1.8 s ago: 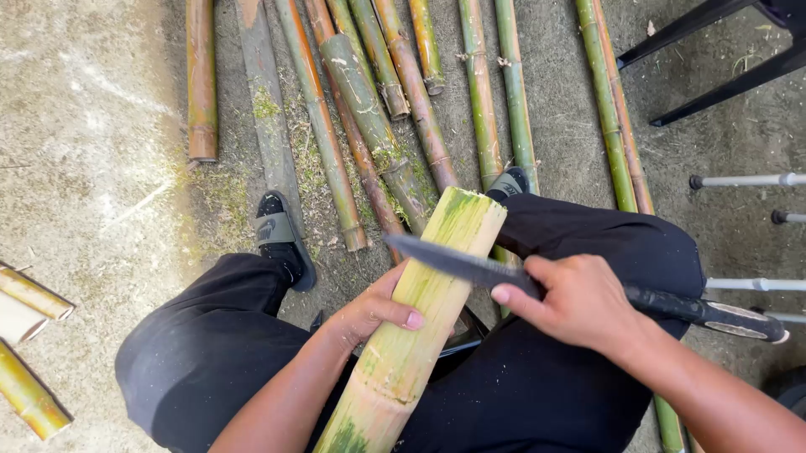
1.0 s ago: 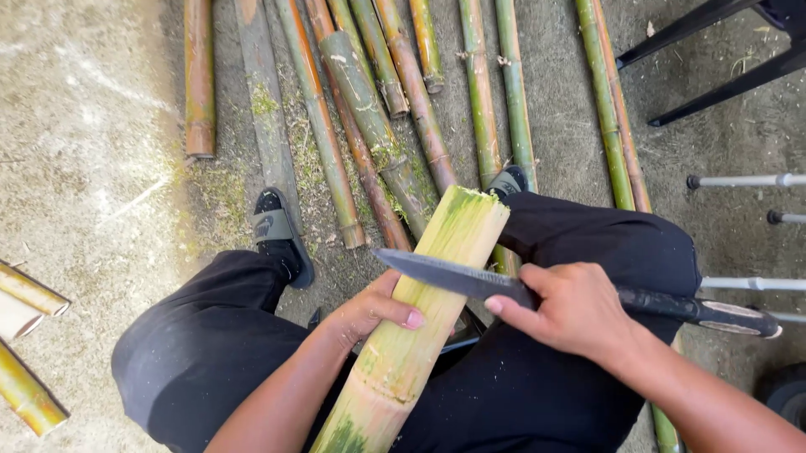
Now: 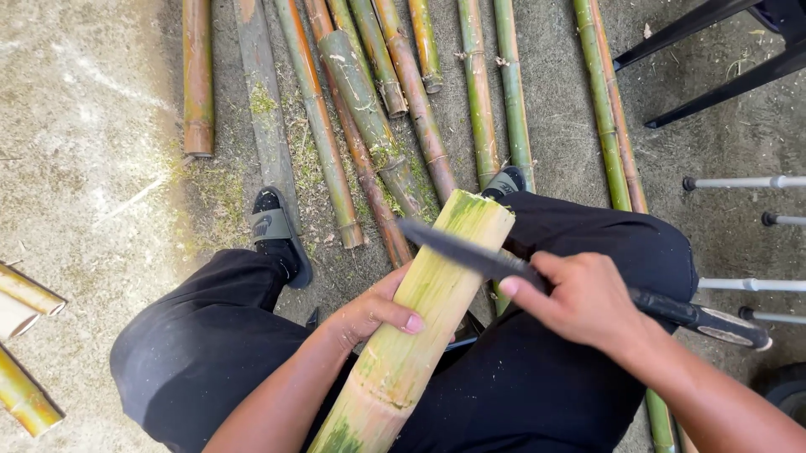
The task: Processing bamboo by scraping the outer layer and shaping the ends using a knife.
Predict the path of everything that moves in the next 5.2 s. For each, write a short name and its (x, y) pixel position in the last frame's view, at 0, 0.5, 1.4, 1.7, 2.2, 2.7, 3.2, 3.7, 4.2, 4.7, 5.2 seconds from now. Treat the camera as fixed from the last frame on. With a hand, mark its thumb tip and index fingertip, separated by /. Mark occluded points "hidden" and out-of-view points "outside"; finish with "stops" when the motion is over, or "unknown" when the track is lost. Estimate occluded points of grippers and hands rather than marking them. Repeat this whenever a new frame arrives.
thick partly scraped bamboo section: (402, 350) (407, 353) (406, 356) (408, 353) (410, 356) (412, 359) (407, 358) (409, 359) (407, 358) (414, 360) (412, 364)
long black-handled knife: (506, 269) (497, 280) (508, 253) (512, 232) (505, 261) (488, 281) (490, 286) (498, 281) (501, 271) (487, 305) (480, 298)
left hand: (415, 326)/(452, 263) (427, 328)/(449, 266) (432, 331)/(450, 254) (435, 331)/(452, 257) (443, 333)/(454, 260) (452, 334)/(451, 252) (444, 334)/(449, 248) (445, 335)/(449, 252) (443, 334)/(450, 247) (452, 335)/(440, 245) (455, 341)/(450, 247)
right hand: (508, 286)/(545, 288) (497, 302)/(535, 296) (510, 274)/(547, 278) (518, 251)/(556, 268) (503, 277)/(545, 286) (488, 297)/(533, 299) (492, 303)/(533, 303) (500, 298)/(544, 301) (506, 289)/(551, 293) (485, 322)/(528, 316) (480, 316)/(524, 316)

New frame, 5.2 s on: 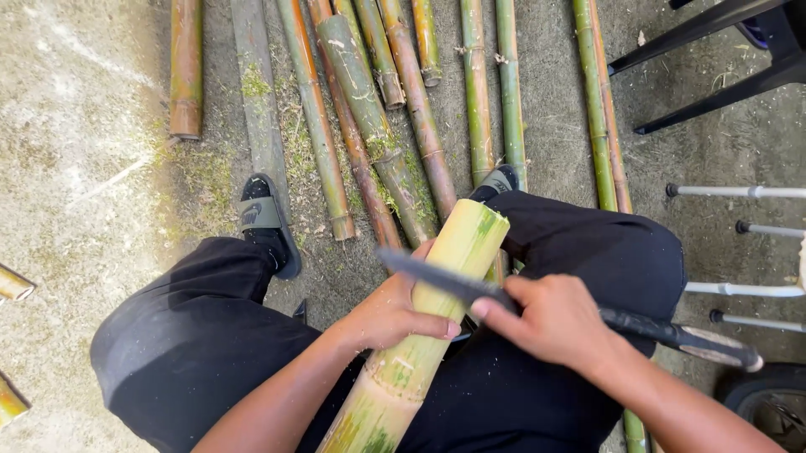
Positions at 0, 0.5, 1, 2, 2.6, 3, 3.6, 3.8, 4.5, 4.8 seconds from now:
thick partly scraped bamboo section: (411, 356) (413, 356) (411, 359) (415, 360) (417, 359) (416, 361) (413, 366) (412, 364) (396, 331) (395, 332)
long black-handled knife: (480, 292) (490, 273) (499, 255) (500, 260) (496, 268) (497, 241) (492, 235) (549, 169) (546, 202) (510, 220)
left hand: (455, 333)/(452, 240) (456, 332)/(452, 241) (458, 332)/(450, 237) (461, 333)/(449, 235) (463, 333)/(453, 238) (464, 335)/(450, 236) (465, 339)/(451, 240) (459, 340)/(452, 241) (417, 284)/(439, 258) (430, 284)/(435, 253)
right hand: (480, 310)/(522, 311) (493, 290)/(531, 300) (503, 271)/(540, 288) (503, 276)/(542, 291) (502, 279)/(523, 289) (502, 255)/(536, 276) (499, 247)/(537, 273) (566, 184)/(570, 230) (529, 220)/(559, 233) (493, 238)/(529, 239)

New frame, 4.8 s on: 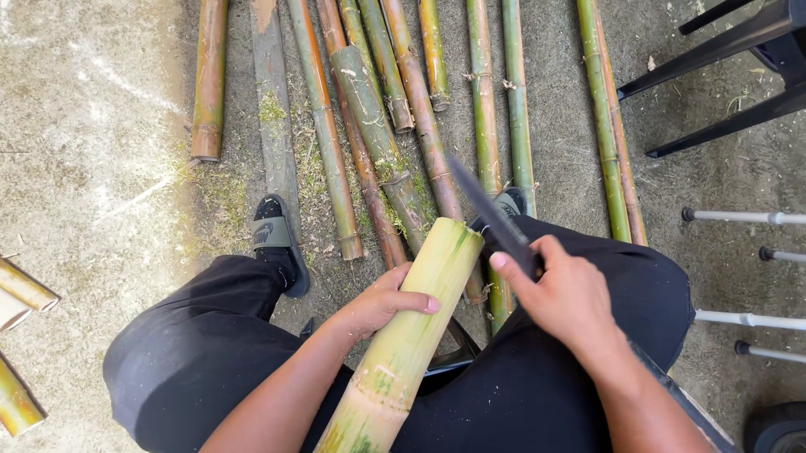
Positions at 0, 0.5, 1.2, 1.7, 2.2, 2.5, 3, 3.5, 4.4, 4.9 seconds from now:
thick partly scraped bamboo section: (399, 351) (401, 353) (404, 358) (404, 358) (407, 361) (405, 360) (406, 364) (412, 367) (419, 366) (420, 374)
long black-handled knife: (514, 243) (466, 283) (481, 251) (481, 251) (472, 272) (485, 257) (489, 262) (492, 270) (489, 303) (488, 294)
left hand: (434, 304)/(440, 273) (433, 309)/(444, 271) (443, 317)/(451, 268) (441, 320)/(450, 275) (442, 323)/(449, 275) (441, 320)/(454, 274) (443, 324)/(457, 275) (454, 328)/(459, 271) (461, 332)/(458, 277) (472, 339)/(463, 278)
right hand: (497, 261)/(533, 261) (458, 296)/(500, 304) (477, 263)/(513, 285) (478, 265)/(512, 287) (471, 284)/(499, 296) (482, 269)/(517, 290) (486, 276)/(521, 295) (491, 286)/(526, 302) (493, 318)/(532, 324) (493, 308)/(523, 316)

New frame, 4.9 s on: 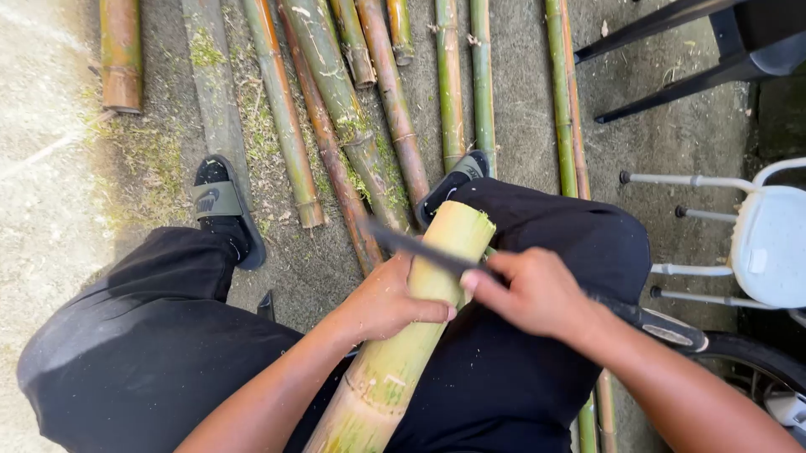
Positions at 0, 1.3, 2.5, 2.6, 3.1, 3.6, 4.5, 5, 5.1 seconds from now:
thick partly scraped bamboo section: (394, 352) (397, 354) (388, 341) (388, 343) (384, 341) (380, 339) (384, 326) (429, 335) (433, 336)
long black-handled knife: (462, 267) (492, 246) (479, 292) (466, 310) (460, 299) (462, 291) (481, 216) (485, 233) (485, 232)
left hand: (448, 314)/(435, 251) (446, 323)/(440, 242) (416, 311)/(427, 258) (419, 324)/(429, 249) (409, 314)/(428, 249) (399, 307)/(424, 263) (421, 303)/(411, 228) (486, 279)/(465, 211) (492, 261)/(487, 224)
right hand: (468, 282)/(496, 287) (496, 258)/(522, 276) (483, 311)/(521, 308) (465, 331)/(504, 320) (463, 319)/(505, 310) (465, 313)/(502, 302) (470, 259)/(460, 232) (490, 276)/(462, 245) (491, 276)/(463, 246)

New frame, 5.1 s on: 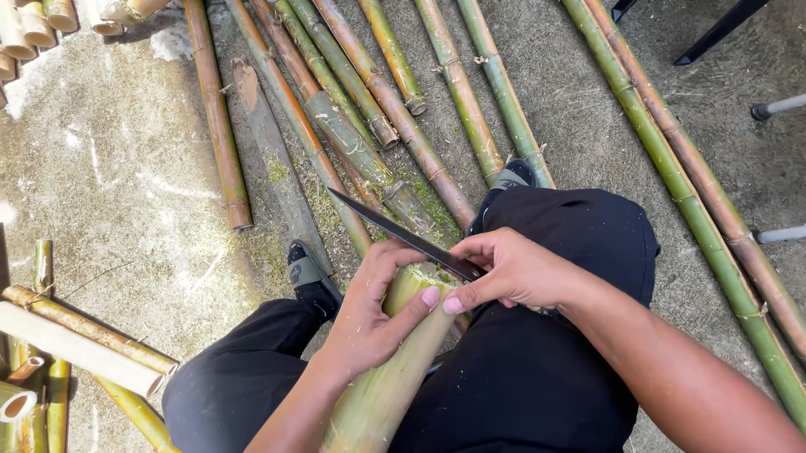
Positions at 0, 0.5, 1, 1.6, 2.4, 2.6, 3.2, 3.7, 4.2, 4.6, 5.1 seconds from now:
thick partly scraped bamboo section: (389, 376) (387, 372) (391, 360) (384, 384) (377, 375) (364, 402) (350, 415) (368, 408) (353, 382) (365, 369) (363, 354)
long black-handled knife: (451, 262) (448, 265) (446, 265) (442, 267) (430, 256) (427, 244) (430, 237) (434, 228) (453, 228) (405, 344) (396, 338)
left hand: (435, 293)/(424, 259) (424, 281)/(423, 276) (372, 244)/(380, 261) (429, 281)/(416, 275) (401, 391)/(351, 311) (399, 314)/(387, 305) (343, 330)/(340, 330) (311, 329)/(312, 315) (366, 428)/(353, 354) (385, 390)/(376, 337) (379, 389)/(366, 327)
right hand: (453, 308)/(442, 279) (451, 305)/(437, 265) (448, 309)/(433, 272) (445, 303)/(435, 266) (435, 280)/(435, 273) (435, 272)/(435, 267) (445, 259)/(447, 261) (447, 245)/(455, 252) (443, 250)/(477, 261) (399, 364)/(435, 337) (386, 356)/(429, 338)

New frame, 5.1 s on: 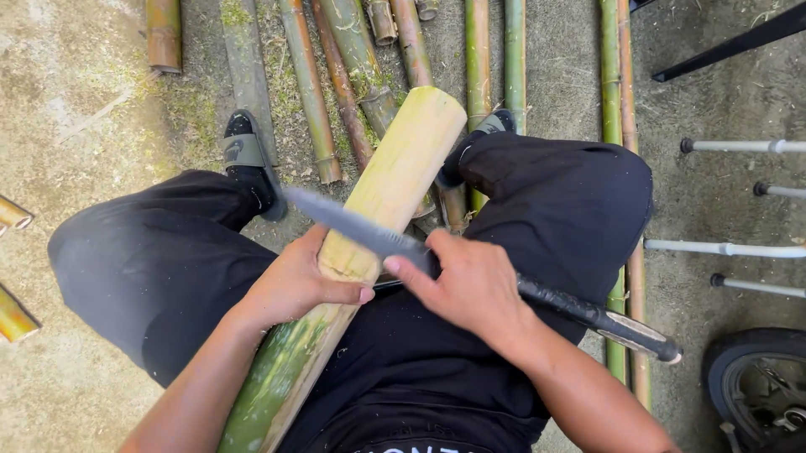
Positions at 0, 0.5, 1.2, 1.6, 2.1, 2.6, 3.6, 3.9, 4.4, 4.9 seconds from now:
thick partly scraped bamboo section: (351, 258) (358, 245) (363, 268) (366, 268) (371, 276) (357, 274) (354, 266) (354, 268) (363, 255) (368, 260)
long black-handled knife: (403, 248) (389, 279) (448, 180) (414, 234) (448, 185) (400, 273) (430, 202) (420, 219) (394, 286) (391, 297)
left hand: (367, 295)/(356, 232) (366, 304)/(362, 238) (382, 305)/(363, 232) (384, 313)/(368, 239) (387, 314)/(362, 237) (373, 306)/(370, 243) (356, 295)/(361, 241) (360, 297)/(366, 243) (364, 306)/(365, 235) (369, 315)/(372, 240)
right hand: (392, 262)/(435, 256) (390, 280)/(432, 270) (425, 219)/(460, 229) (409, 243)/(448, 249) (437, 215)/(469, 226) (396, 292)/(438, 284) (431, 219)/(463, 233) (419, 235)/(458, 254) (391, 305)/(424, 291) (386, 320)/(427, 303)

